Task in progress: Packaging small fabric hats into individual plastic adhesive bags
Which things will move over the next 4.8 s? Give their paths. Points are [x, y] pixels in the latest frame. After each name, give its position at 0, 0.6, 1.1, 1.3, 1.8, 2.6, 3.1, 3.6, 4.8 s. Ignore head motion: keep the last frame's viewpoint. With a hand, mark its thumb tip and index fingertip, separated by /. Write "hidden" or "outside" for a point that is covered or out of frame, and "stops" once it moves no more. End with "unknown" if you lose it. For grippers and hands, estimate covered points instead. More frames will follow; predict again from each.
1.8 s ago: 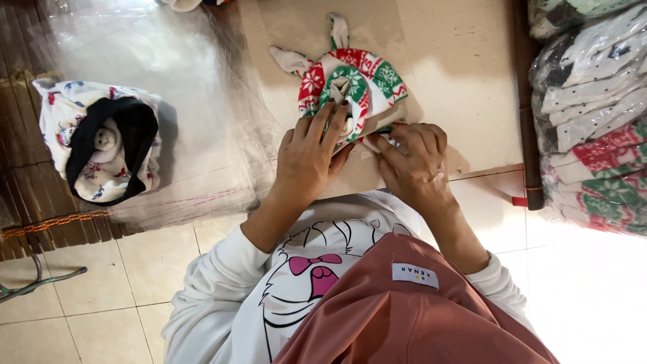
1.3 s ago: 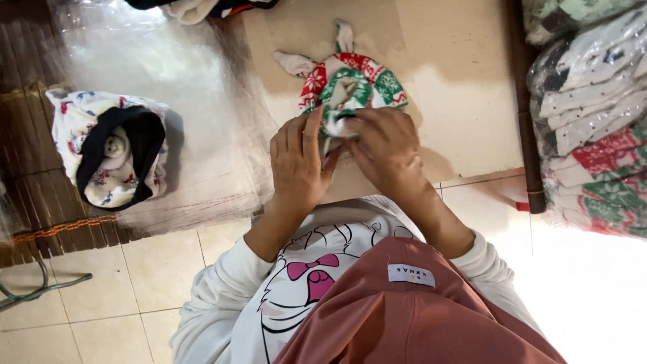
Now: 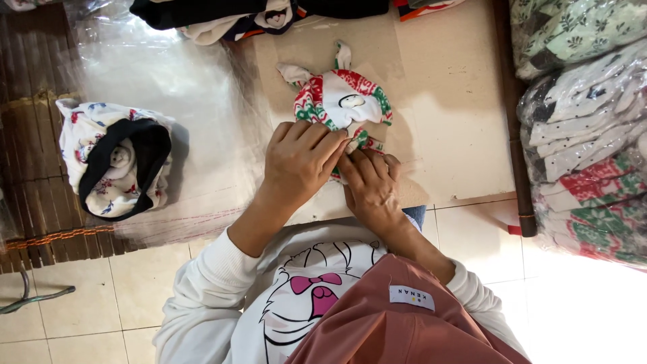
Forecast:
red, green and white patterned hat: [344, 99] [343, 104] [343, 104] [343, 104] [343, 104] [347, 108] [337, 113] [373, 107] [489, 132]
red and green snowman bootie: [372, 146] [370, 159] [371, 162] [370, 157] [366, 162] [366, 162] [383, 160] [400, 157] [501, 185]
red and green snowman bootie: [349, 152] [337, 168] [336, 172] [336, 163] [333, 164] [333, 164] [350, 172] hidden [463, 192]
left hand: [347, 138]/[346, 135] [325, 160]/[325, 128] [331, 170]/[332, 138] [340, 175]/[339, 139] [330, 166]/[334, 124] [303, 161]/[332, 133] [332, 170]/[340, 146] [357, 194]/[340, 144] [314, 158]/[320, 143]
right hand: [347, 170]/[339, 150] [365, 177]/[363, 160] [387, 159]/[383, 158] [381, 161]/[381, 158] [386, 138]/[396, 100] [370, 127]/[399, 123] [357, 141]/[360, 112] [382, 157]/[388, 132] [480, 193]/[494, 170]

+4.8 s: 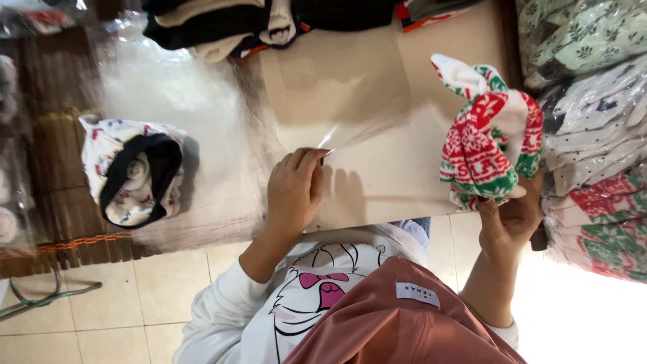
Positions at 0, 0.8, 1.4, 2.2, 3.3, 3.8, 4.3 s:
red, green and white patterned hat: [490, 140] [370, 199] [377, 175] [374, 99] [374, 102] [372, 103] [376, 115]
red and green snowman bootie: [505, 192] [431, 223] [419, 204] hidden [379, 157] [376, 159] [388, 171]
red and green snowman bootie: [467, 199] hidden hidden hidden [349, 145] [346, 145] [353, 164]
clear plastic adhesive bag: [339, 116] [349, 121] [343, 128] [356, 115] [369, 118] [364, 121] [370, 129]
left hand: [319, 167]/[325, 153] [354, 158]/[324, 110] [338, 152]/[341, 138] [356, 162]/[365, 155] [338, 153]/[343, 120] [328, 155]/[341, 124] [331, 173]/[332, 143]
right hand: [484, 200]/[499, 177] [411, 233]/[402, 207] [403, 205]/[402, 164] [372, 142]/[393, 100] [389, 166]/[386, 161] [397, 161]/[408, 128] [418, 158]/[427, 133]

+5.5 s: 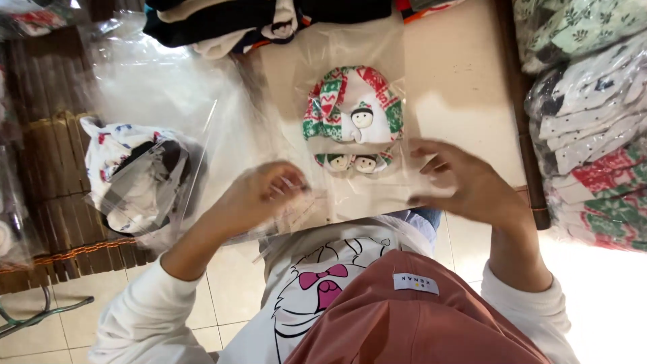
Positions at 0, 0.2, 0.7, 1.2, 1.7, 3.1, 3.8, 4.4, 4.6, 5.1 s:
red, green and white patterned hat: [353, 106] [353, 106] [350, 118] [348, 120] [353, 118] outside [365, 85] [364, 78] [369, 77] [364, 80]
red and green snowman bootie: [370, 163] [370, 163] [373, 174] [370, 177] [369, 180] [397, 4] [381, 144] [382, 132] [392, 114] [385, 102]
red and green snowman bootie: [335, 162] [335, 162] [339, 172] [338, 174] [343, 174] [334, 2] [344, 139] [340, 122] [342, 98] [334, 88]
clear plastic adhesive bag: [352, 121] [352, 125] [353, 131] [353, 133] [355, 131] [376, 12] [366, 119] [366, 114] [369, 107] [367, 109]
left hand: [298, 194]/[297, 176] [301, 155]/[296, 146] [315, 164]/[307, 142] [312, 174]/[300, 133] [353, 160]/[342, 108] [267, 44]/[280, 47] [310, 155]/[309, 148] [307, 140]/[307, 132] [296, 119]/[299, 107] [288, 105]/[292, 91]
right hand: [423, 196]/[419, 151] [415, 150]/[414, 120] [375, 135]/[370, 110] [347, 145]/[357, 103] [349, 145]/[362, 95] [518, 21]/[511, 51] [427, 139]/[425, 139] [438, 129]/[437, 128] [458, 110]/[449, 115] [452, 105]/[445, 110]

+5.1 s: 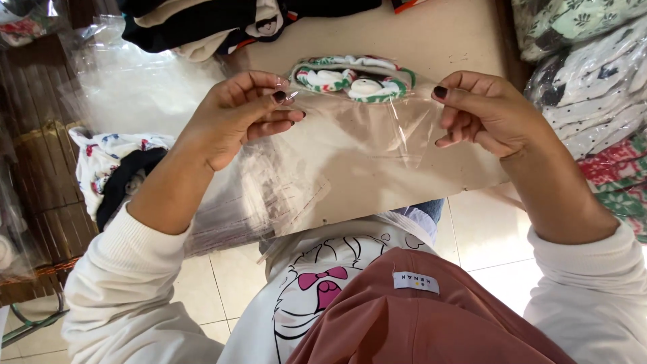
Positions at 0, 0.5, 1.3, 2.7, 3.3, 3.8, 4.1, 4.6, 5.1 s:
red, green and white patterned hat: [354, 69] [352, 67] [360, 98] [360, 98] [334, 112] outside outside outside outside
red and green snowman bootie: [376, 90] [373, 92] [384, 153] hidden [356, 164] [110, 190] outside outside outside
red and green snowman bootie: [323, 79] [322, 77] [348, 153] [348, 153] [320, 162] [66, 206] outside outside hidden
clear plastic adhesive bag: [359, 99] [354, 87] [362, 110] [362, 110] [333, 126] outside outside outside outside
left hand: [277, 99]/[280, 84] [283, 110]/[280, 82] [299, 149]/[292, 109] [296, 138]/[306, 130] [316, 135]/[314, 121] [91, 170]/[64, 136] outside outside outside
right hand: [446, 90]/[440, 96] [441, 91]/[443, 95] [409, 146]/[432, 97] [360, 130]/[367, 87] [415, 135]/[407, 96] [418, 142]/[421, 120] [422, 143]/[425, 124] [421, 156]/[429, 135] [420, 147]/[426, 125]

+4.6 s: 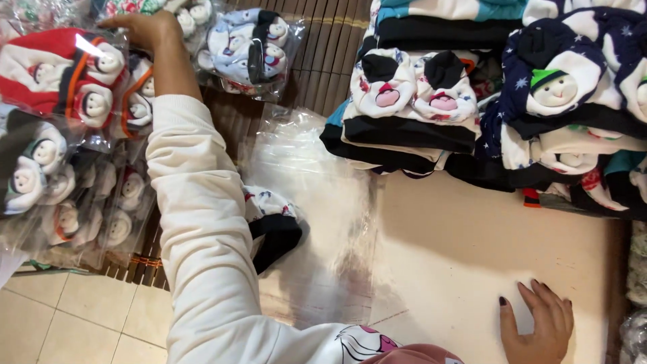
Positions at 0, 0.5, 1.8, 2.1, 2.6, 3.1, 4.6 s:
red, green and white patterned hat: [136, 8] [259, 63] [259, 63] [259, 63] [259, 63] [259, 63] hidden
red and green snowman bootie: [194, 12] [306, 70] [306, 70] [306, 70] [306, 70] [306, 70] hidden
red and green snowman bootie: [182, 24] hidden [270, 76] [270, 76] [270, 76] [270, 76] hidden
clear plastic adhesive bag: [162, 14] [287, 73] [287, 73] [287, 73] [287, 73] [287, 73] hidden
navy star-patterned hat: [566, 76] [566, 76] [580, 65] [594, 68] [464, 35] [440, 134] [442, 237]
navy snowman bootie: [632, 71] [632, 71] hidden hidden hidden hidden [478, 242]
navy snowman bootie: [551, 73] [551, 73] [583, 58] [583, 58] hidden hidden [416, 239]
left hand: [156, 19]/[98, 21] [213, 17]/[192, 2] [544, 87]/[564, 31] [527, 66]/[554, 35] outside [413, 119]/[406, 110] [409, 265]/[419, 244]
right hand: [506, 305]/[522, 291] [510, 297]/[525, 281] [522, 281]/[534, 266] [525, 282]/[532, 267] [525, 277]/[528, 266] [541, 277]/[541, 269] [464, 265]/[475, 242]

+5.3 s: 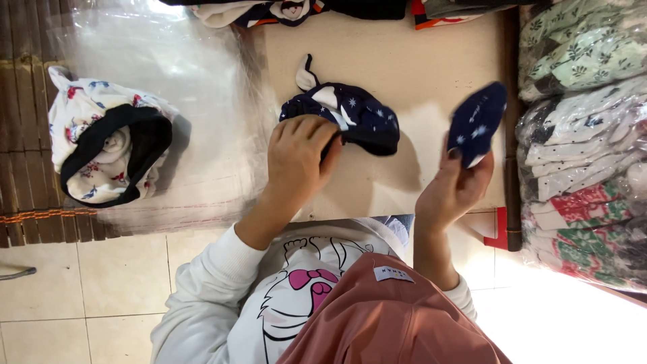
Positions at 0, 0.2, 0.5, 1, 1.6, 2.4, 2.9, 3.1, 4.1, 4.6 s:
navy star-patterned hat: [344, 119] [345, 112] [345, 119] [349, 122] [362, 127] [359, 129] [361, 124] [362, 124] [359, 122] [347, 132]
navy snowman bootie: [475, 125] [367, 146] [358, 161] hidden hidden [382, 163] [376, 168] [374, 169] [390, 165] hidden
navy snowman bootie: hidden hidden hidden [319, 132] [326, 143] [346, 174] [340, 176] [340, 176] [337, 176] [331, 194]
left hand: [343, 139]/[338, 131] [340, 127]/[337, 128] [350, 134]/[348, 123] [349, 162]/[346, 132] [333, 173]/[306, 132] [341, 149]/[330, 154] [333, 164]/[334, 144] [334, 163]/[334, 145] [327, 166]/[321, 162] [237, 172]/[233, 153]
right hand: [452, 151]/[471, 140] [376, 163]/[378, 163] [358, 170]/[353, 161] [374, 166]/[371, 158] [337, 146]/[334, 132] [331, 175]/[338, 161] [352, 190]/[354, 181] [365, 177]/[369, 164] [340, 185]/[339, 170] [316, 197]/[320, 176]

